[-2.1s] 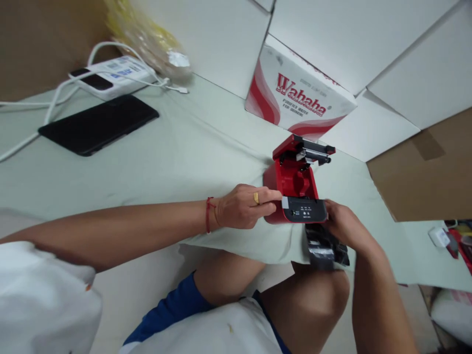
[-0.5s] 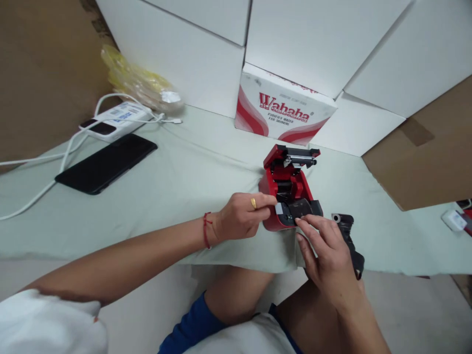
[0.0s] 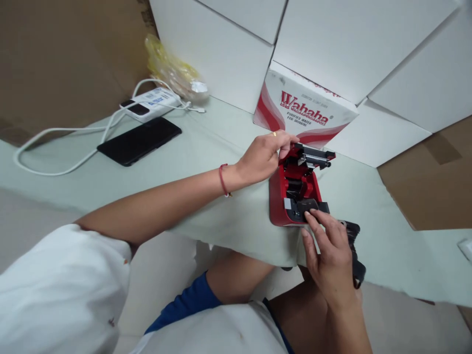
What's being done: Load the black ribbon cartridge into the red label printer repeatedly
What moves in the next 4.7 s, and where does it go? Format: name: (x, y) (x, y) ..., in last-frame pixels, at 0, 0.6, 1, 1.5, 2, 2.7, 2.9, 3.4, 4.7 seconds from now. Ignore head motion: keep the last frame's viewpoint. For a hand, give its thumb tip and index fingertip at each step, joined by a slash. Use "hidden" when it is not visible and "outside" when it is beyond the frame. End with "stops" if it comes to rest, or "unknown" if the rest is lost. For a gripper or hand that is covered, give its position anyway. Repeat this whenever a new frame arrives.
glossy black ribbon roll: (295, 188) (297, 185) (302, 205) (306, 205) (306, 205) (293, 187) (294, 192) (296, 193) (317, 243)
left hand: (273, 153)/(280, 159) (275, 153)/(287, 155) (279, 164)/(286, 165) (276, 196)/(284, 207) (268, 201)/(277, 211) (272, 209)/(272, 216) (262, 189)/(253, 199) (281, 230)/(282, 220) (274, 194)/(263, 206)
right hand: (305, 233)/(303, 211) (304, 236)/(298, 216) (303, 236)/(299, 216) (304, 233)/(298, 213) (304, 236)/(297, 215) (298, 185)/(294, 182) (305, 189)/(301, 190) (300, 194)/(293, 186) (351, 236)/(342, 232)

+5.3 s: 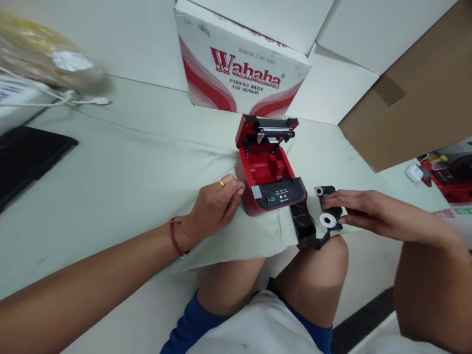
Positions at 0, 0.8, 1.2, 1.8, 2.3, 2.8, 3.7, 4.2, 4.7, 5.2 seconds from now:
matte black ribbon roll with long tail: (284, 191) (256, 166) (246, 176) (262, 173) (277, 192) (277, 192) (277, 192) (292, 165) (313, 205) (313, 205)
left hand: (239, 192)/(243, 197) (237, 196)/(243, 201) (234, 194)/(242, 200) (224, 139)/(244, 101) (233, 179)/(263, 175) (243, 208)/(245, 216) (236, 209)/(236, 222) (238, 210)/(256, 209) (238, 209)/(260, 207) (238, 209)/(260, 206)

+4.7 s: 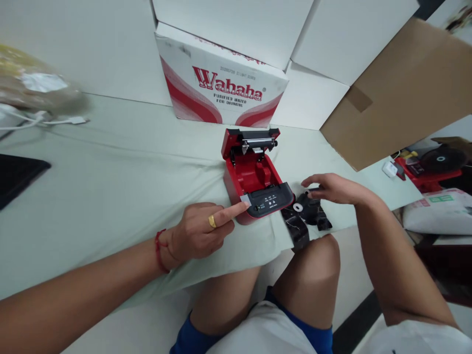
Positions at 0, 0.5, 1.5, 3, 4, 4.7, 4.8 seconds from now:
small black ribbon roll: (315, 194) (312, 191) (248, 171) (268, 197) (268, 197) (332, 180) (334, 193)
left hand: (229, 218)/(250, 214) (229, 218)/(250, 213) (228, 223)/(233, 228) (241, 198)/(251, 188) (225, 218)/(231, 229) (226, 216)/(233, 227) (227, 216)/(234, 226)
right hand: (312, 193)/(305, 190) (317, 197)/(309, 189) (251, 174)/(240, 167) (276, 227)/(266, 204) (269, 186)/(265, 189) (333, 189)/(321, 181) (338, 198)/(328, 194)

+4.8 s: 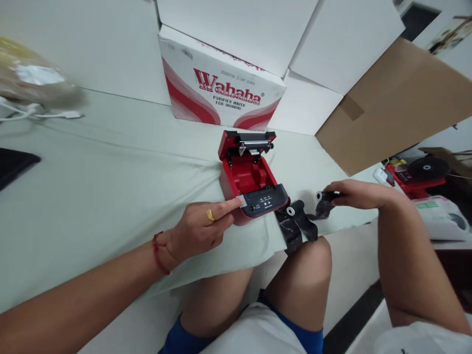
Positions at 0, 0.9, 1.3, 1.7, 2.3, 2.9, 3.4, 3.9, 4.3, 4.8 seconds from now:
glossy black ribbon roll: (288, 226) (302, 205) (250, 174) (244, 173) (244, 179) (264, 198) (264, 197) (264, 197) (247, 174) (247, 177)
small black ribbon roll: (327, 197) (308, 188) stops
left hand: (222, 216)/(229, 226) (222, 219)/(227, 228) (224, 218)/(230, 226) (223, 221)/(234, 225) (221, 218)/(229, 227) (235, 168)/(241, 153) (229, 205)/(243, 207) (219, 217)/(224, 227) (219, 218)/(222, 229) (220, 216)/(226, 228)
right hand: (331, 201)/(322, 198) (301, 207)/(288, 201) (260, 176)/(252, 168) (246, 174)/(240, 168) (267, 228)/(254, 207) (271, 231)/(257, 208) (273, 230)/(260, 210) (271, 226)/(262, 210) (249, 174)/(241, 168) (255, 181)/(248, 177)

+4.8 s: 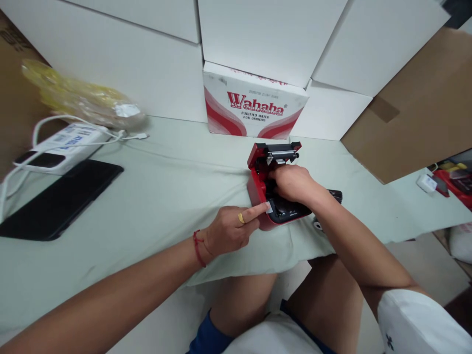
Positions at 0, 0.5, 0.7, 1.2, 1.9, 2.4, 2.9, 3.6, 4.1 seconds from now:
glossy black ribbon roll: (272, 184) (330, 196) (316, 223) (316, 233) stops
matte black ribbon roll with long tail: (319, 225) (319, 225) (319, 225) (338, 227) (293, 186) (275, 178) (269, 185) (270, 188) (273, 187)
left hand: (250, 220)/(254, 231) (249, 220)/(255, 230) (248, 221)/(253, 231) (248, 221)/(254, 230) (247, 223)/(256, 230) (249, 222)/(255, 231) (251, 222)/(257, 228) (251, 220)/(263, 224) (251, 220)/(263, 224)
right hand: (280, 188)/(273, 184) (333, 200)/(323, 194) (312, 201)/(304, 197) (328, 221)/(314, 215) (298, 196)/(288, 182) (281, 183)/(274, 179) (276, 183)/(271, 183) (295, 228)/(286, 206) (303, 230)/(293, 210)

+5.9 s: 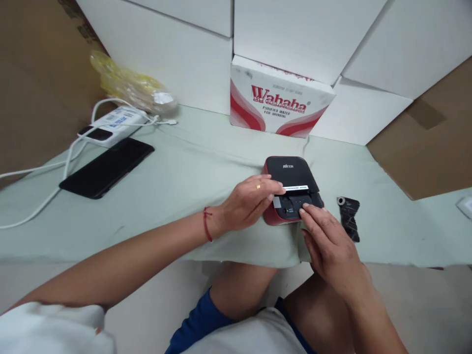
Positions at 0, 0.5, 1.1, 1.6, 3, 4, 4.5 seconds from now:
glossy black ribbon roll: (322, 236) (322, 236) (322, 236) (322, 236) (331, 219) (283, 177) (278, 182)
matte black ribbon roll with long tail: (298, 202) (298, 202) (298, 202) (286, 181) (349, 235) hidden hidden
left hand: (273, 196)/(286, 189) (258, 206)/(275, 210) (256, 211)/(263, 220) (255, 211)/(257, 221) (256, 211)/(260, 221) (258, 212)/(264, 220) (258, 210)/(263, 218)
right hand: (308, 233)/(298, 209) (303, 233)/(297, 209) (307, 203)/(297, 191) (295, 186)/(286, 176) (335, 222)/(320, 218) (287, 175)/(280, 171) (302, 214)/(292, 199)

